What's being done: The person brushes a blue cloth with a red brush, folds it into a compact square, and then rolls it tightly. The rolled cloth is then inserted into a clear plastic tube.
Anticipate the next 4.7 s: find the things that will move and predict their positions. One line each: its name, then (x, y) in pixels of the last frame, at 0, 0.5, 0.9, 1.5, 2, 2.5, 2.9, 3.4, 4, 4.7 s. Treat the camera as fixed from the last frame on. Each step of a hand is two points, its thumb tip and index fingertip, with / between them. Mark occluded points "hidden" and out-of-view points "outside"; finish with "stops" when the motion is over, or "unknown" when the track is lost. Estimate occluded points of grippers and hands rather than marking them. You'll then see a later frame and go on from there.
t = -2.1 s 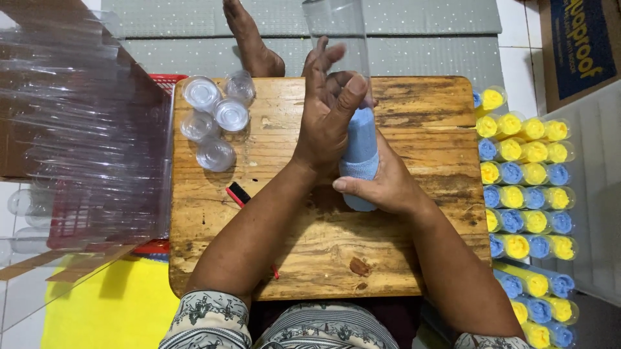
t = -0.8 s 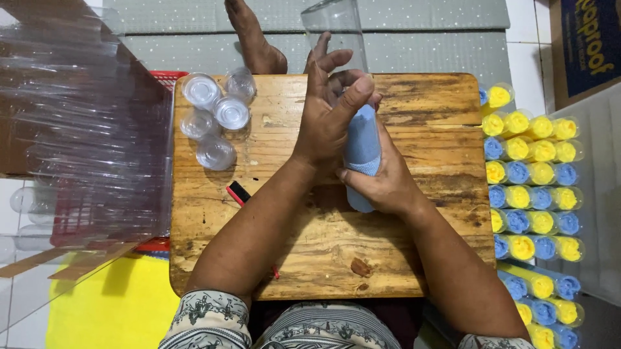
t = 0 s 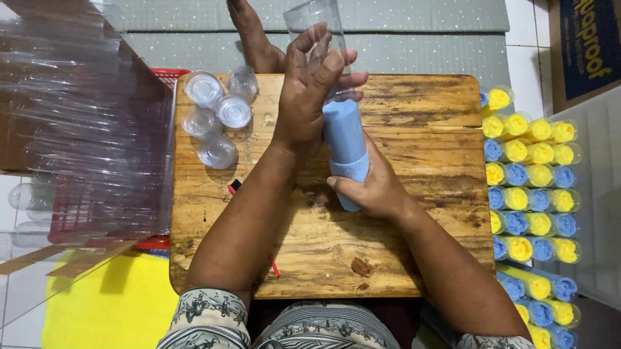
rolled blue cloth: (347, 153) (349, 149) (337, 158) (343, 154) (348, 150) (347, 149) (338, 157) (344, 143) (342, 140) (332, 145)
clear plastic tube: (332, 83) (335, 87) (324, 98) (330, 98) (329, 98) (331, 98) (326, 99) (330, 95) (328, 91) (319, 96)
left hand: (336, 65)/(325, 30) (342, 71)/(326, 38) (311, 59)/(299, 34) (319, 63)/(291, 22) (327, 59)/(285, 22) (326, 63)/(292, 25) (302, 55)/(292, 15) (314, 57)/(293, 21) (311, 49)/(287, 19) (291, 50)/(284, 10)
right hand: (337, 182)/(341, 129) (335, 182)/(349, 117) (331, 191)/(326, 147) (336, 186)/(326, 156) (338, 180)/(350, 112) (338, 178)/(343, 121) (337, 199)/(322, 166) (339, 180)/(344, 119) (340, 178)/(348, 114) (336, 196)/(330, 164)

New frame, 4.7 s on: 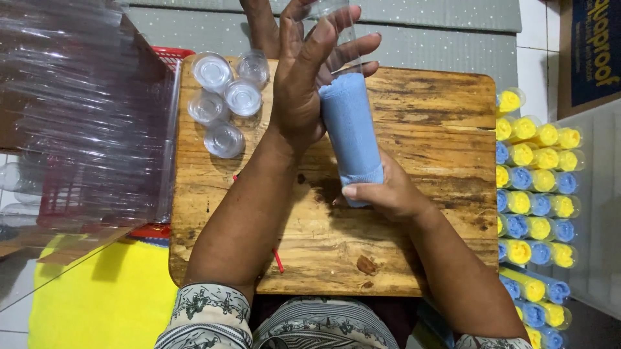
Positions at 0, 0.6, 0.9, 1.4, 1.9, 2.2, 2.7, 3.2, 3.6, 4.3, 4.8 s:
rolled blue cloth: (352, 139) (359, 120) (360, 122) (365, 119) (365, 118) (361, 120) (359, 116) (351, 121) (362, 113) (345, 118) (360, 113)
left hand: (324, 35)/outside (329, 41)/(303, 7) (345, 46)/(312, 6) (348, 49)/(315, 13) (343, 47)/(303, 12) (337, 41)/(303, 10) (336, 46)/(300, 16) (332, 43)/(305, 9) (342, 54)/(313, 17) (310, 35)/(305, 3) (322, 43)/(317, 18)
right hand: (350, 191)/(345, 158) (348, 172)/(385, 101) (344, 175)/(361, 116) (357, 171)/(376, 103) (349, 169)/(390, 99) (354, 173)/(382, 104) (343, 170)/(383, 96) (343, 181)/(363, 113) (358, 175)/(386, 100) (338, 180)/(369, 111) (361, 177)/(388, 103)

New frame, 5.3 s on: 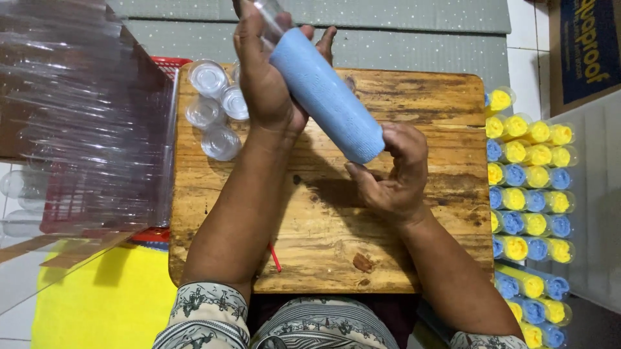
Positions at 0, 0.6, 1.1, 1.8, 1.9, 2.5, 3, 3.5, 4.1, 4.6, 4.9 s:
rolled blue cloth: (326, 95) (330, 103) (335, 99) (312, 88) (315, 89) (327, 81) (428, 91) (448, 127) (432, 135) (413, 128) (413, 128)
clear plastic tube: (313, 79) (320, 87) (329, 88) (305, 80) (307, 80) (323, 80) (428, 91) (447, 129) (432, 135) (415, 127) (415, 127)
left hand: (254, 22)/(266, 10) (241, 27)/(286, 16) (259, 37)/(313, 27) (209, 24)/(269, 11) (211, 25)/(273, 13) (241, 34)/(269, 1) (351, 49)/(339, 26) (414, 163)/(446, 81) (386, 170)/(417, 98) (265, 141)/(239, 102) (249, 145)/(192, 110)
right hand: (353, 159)/(386, 130) (363, 164)/(373, 167) (367, 156)/(373, 157) (330, 173)/(341, 154) (326, 175)/(336, 157) (335, 170)/(341, 142) (450, 145)/(458, 138) (438, 139)/(448, 132) (426, 159)/(443, 140) (418, 178)/(433, 144) (272, 163)/(274, 172)

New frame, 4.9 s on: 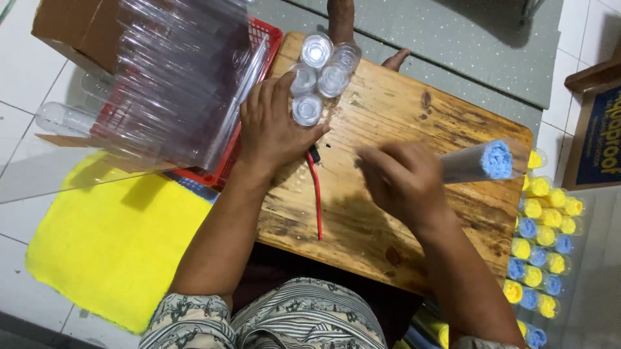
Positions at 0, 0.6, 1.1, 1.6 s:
clear round plastic lid: (307, 110) (306, 108) (329, 112) (431, 178)
left hand: (327, 126)/(295, 74) (314, 126)/(303, 87) (324, 125)/(309, 77) (412, 168)/(420, 161)
right hand: (366, 149)/(364, 158) (327, 111)/(327, 116) (339, 125)/(335, 123) (413, 187)/(448, 170)

